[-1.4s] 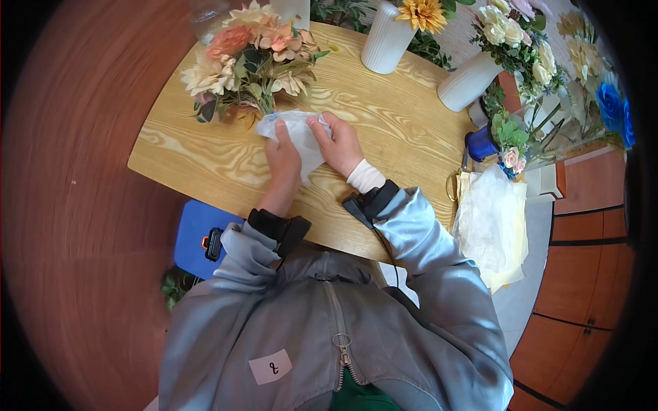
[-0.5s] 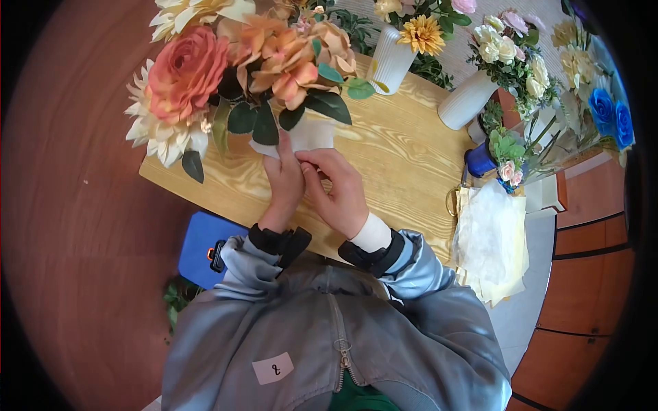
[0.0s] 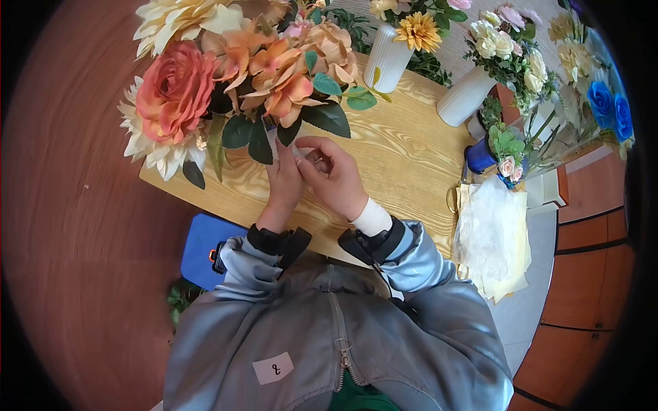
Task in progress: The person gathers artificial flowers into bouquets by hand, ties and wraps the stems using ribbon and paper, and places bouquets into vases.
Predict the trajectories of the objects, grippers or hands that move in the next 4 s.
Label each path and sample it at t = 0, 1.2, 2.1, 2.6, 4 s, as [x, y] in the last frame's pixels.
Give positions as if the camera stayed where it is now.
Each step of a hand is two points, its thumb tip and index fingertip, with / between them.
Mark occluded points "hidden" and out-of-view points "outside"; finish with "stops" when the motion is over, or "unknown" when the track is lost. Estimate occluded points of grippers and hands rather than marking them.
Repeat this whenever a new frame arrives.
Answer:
peach and cream flower bouquet: [239, 84] [308, 47] [282, 56] [259, 89] [285, 108]
white wrapping paper sheet: [293, 149] [311, 137] [313, 133] hidden [342, 199]
left hand: [281, 133]/[294, 130] [292, 139]/[295, 142] [305, 139]/[306, 131] [308, 145]/[306, 131] [330, 174]/[327, 164]
right hand: [301, 164]/[299, 146] [315, 147]/[316, 144] [317, 145]/[322, 134] [312, 159]/[307, 145] [310, 169]/[304, 149]

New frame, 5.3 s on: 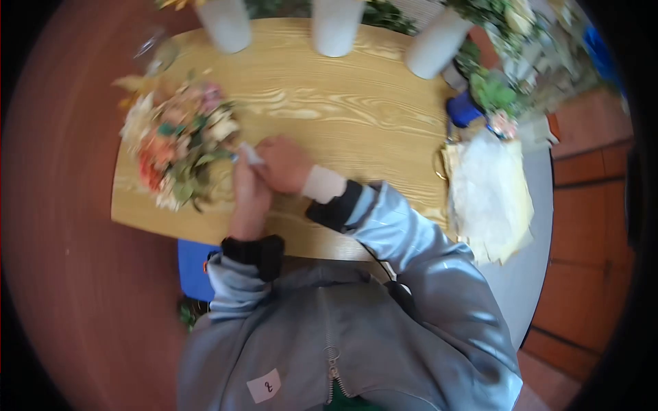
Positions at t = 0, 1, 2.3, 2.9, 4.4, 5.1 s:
white wrapping paper sheet: [251, 155] [266, 161] [261, 160] stops
left hand: [245, 146]/[257, 143] [246, 148]/[249, 140] [454, 130]/[453, 128] [457, 128]/[457, 124] [446, 93]/[444, 93] [460, 91]/[458, 97]
right hand: [260, 165]/[265, 156] [271, 173]/[267, 143] [482, 144]/[480, 140] [474, 150]/[471, 148] [487, 129]/[487, 121] [474, 118]/[472, 110]

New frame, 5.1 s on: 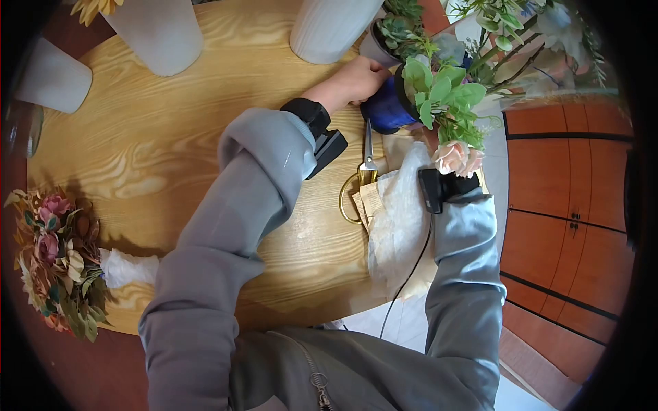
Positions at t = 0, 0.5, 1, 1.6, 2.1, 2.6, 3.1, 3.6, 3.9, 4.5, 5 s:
blue ribbon spool with flower sprig: [389, 106] [390, 120] [393, 122] [393, 126] [389, 118] [386, 110] [385, 117] stops
gold-handled scissors: [364, 177] [364, 177] [364, 177] [364, 177] [364, 177] [364, 177] [364, 177] [363, 172] [356, 171] [344, 163] [365, 162]
blue ribbon piece: hidden hidden hidden [352, 90] [338, 111] [305, 136] [317, 142] [335, 138] [318, 123] [281, 102] [276, 103]
left hand: [389, 76]/[386, 83] [399, 88]/[402, 88] [398, 88]/[396, 90] [342, 83]/[339, 92] [323, 109]/[317, 113] [257, 131]/[250, 138] [290, 128]/[301, 112] [336, 140]/[337, 132] [311, 123]/[307, 120] [267, 103]/[263, 104] [268, 97]/[264, 110]
right hand: [412, 120]/[408, 104] [401, 94]/[395, 80] [391, 91]/[383, 78] [441, 153]/[432, 135] [406, 141]/[414, 123] [395, 123]/[404, 106] [406, 173]/[403, 161] [368, 182]/[377, 171] [360, 185]/[364, 163] [354, 186]/[352, 155] [365, 185]/[359, 151]

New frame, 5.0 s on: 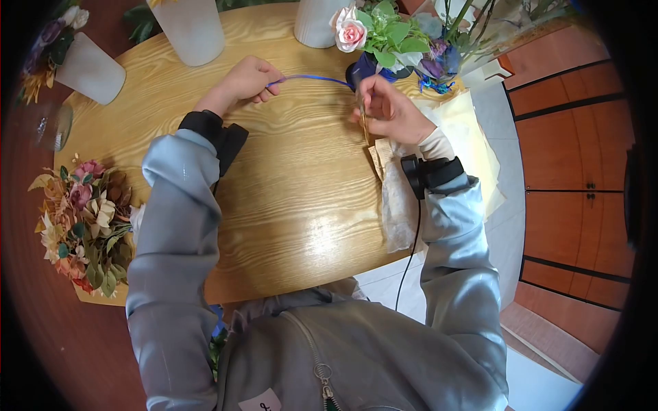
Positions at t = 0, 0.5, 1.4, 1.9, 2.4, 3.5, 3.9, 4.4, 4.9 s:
gold-handled scissors: [363, 111] [361, 118] [380, 130] [386, 131] [393, 137] [398, 137] [398, 137] [379, 131] [373, 120]
blue ribbon piece: [288, 78] [288, 97] [286, 65] [292, 77] [319, 79] [328, 83] [330, 83] [334, 98] [317, 93]
left hand: [282, 73]/[279, 85] [290, 88]/[278, 95] [333, 87]/[332, 85] [341, 95]/[340, 97] [358, 119]/[357, 117] [351, 128]/[350, 125] [349, 129]/[347, 126] [321, 105]/[317, 107] [307, 93]/[302, 93]
right hand: [365, 126]/[355, 97] [371, 138]/[360, 114] [382, 136]/[371, 135] [393, 120]/[373, 134] [401, 133]/[387, 145] [400, 132]/[396, 145] [400, 135]/[391, 144] [388, 146]/[385, 126] [389, 126]/[394, 105]

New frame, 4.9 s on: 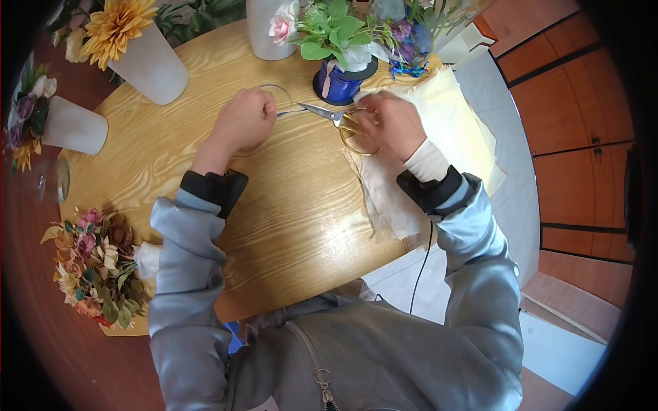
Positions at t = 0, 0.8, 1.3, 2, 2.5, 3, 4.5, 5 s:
white wrapping paper sheet: [147, 260] [147, 260] [147, 260] [147, 260] [147, 260] [147, 260] [169, 255] [170, 281]
blue ribbon spool with flower sprig: [339, 82] [351, 72] [356, 67] stops
blue ribbon piece: [280, 107] [267, 82] [266, 85] [175, 147] [148, 190] [154, 219] [156, 235] [160, 244]
left hand: [270, 109]/[265, 111] [281, 109]/[279, 111] [267, 83]/[270, 86] [168, 147]/[184, 141] [136, 186]/[149, 175] [134, 207]/[142, 199] [151, 256]/[161, 251] [152, 274]/[154, 267]
right hand: [358, 124]/[360, 100] [345, 74]/[362, 55] [357, 106]/[357, 90] [173, 176]/[171, 176] [153, 189]/[154, 208] [151, 204]/[150, 219] [153, 248]/[157, 249] [161, 247]/[165, 249]

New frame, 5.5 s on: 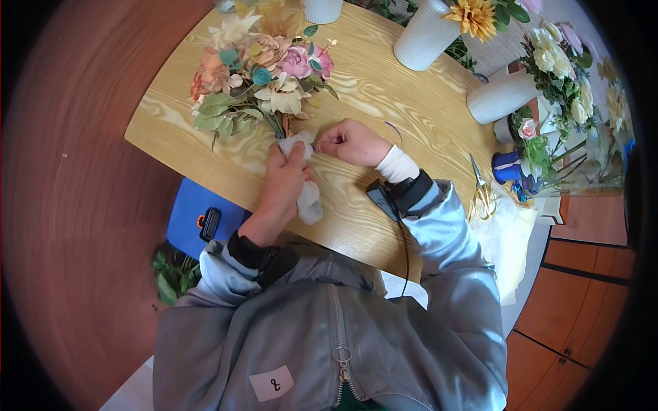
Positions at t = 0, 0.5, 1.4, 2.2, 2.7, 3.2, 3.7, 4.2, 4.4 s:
peach and cream flower bouquet: [259, 77] [259, 77] [258, 74] [267, 73] [269, 74] [272, 74] stops
white wrapping paper sheet: [303, 173] [301, 176] [289, 172] [293, 177] [298, 174] [296, 175] stops
blue ribbon piece: [327, 144] [331, 143] [348, 133] [332, 139] [326, 136] [314, 143] [315, 150] [308, 150] [306, 153]
left hand: [300, 143]/[300, 144] [299, 141]/[297, 143] [297, 151]/[292, 137] [303, 154]/[300, 142] stops
right hand: [325, 148]/[322, 150] [311, 147]/[311, 157] [330, 146]/[317, 140] [307, 156]/[308, 156] [306, 149]/[296, 143] [316, 144]/[315, 150] [316, 150]/[313, 153] [292, 145]/[293, 159] [280, 140]/[287, 159]

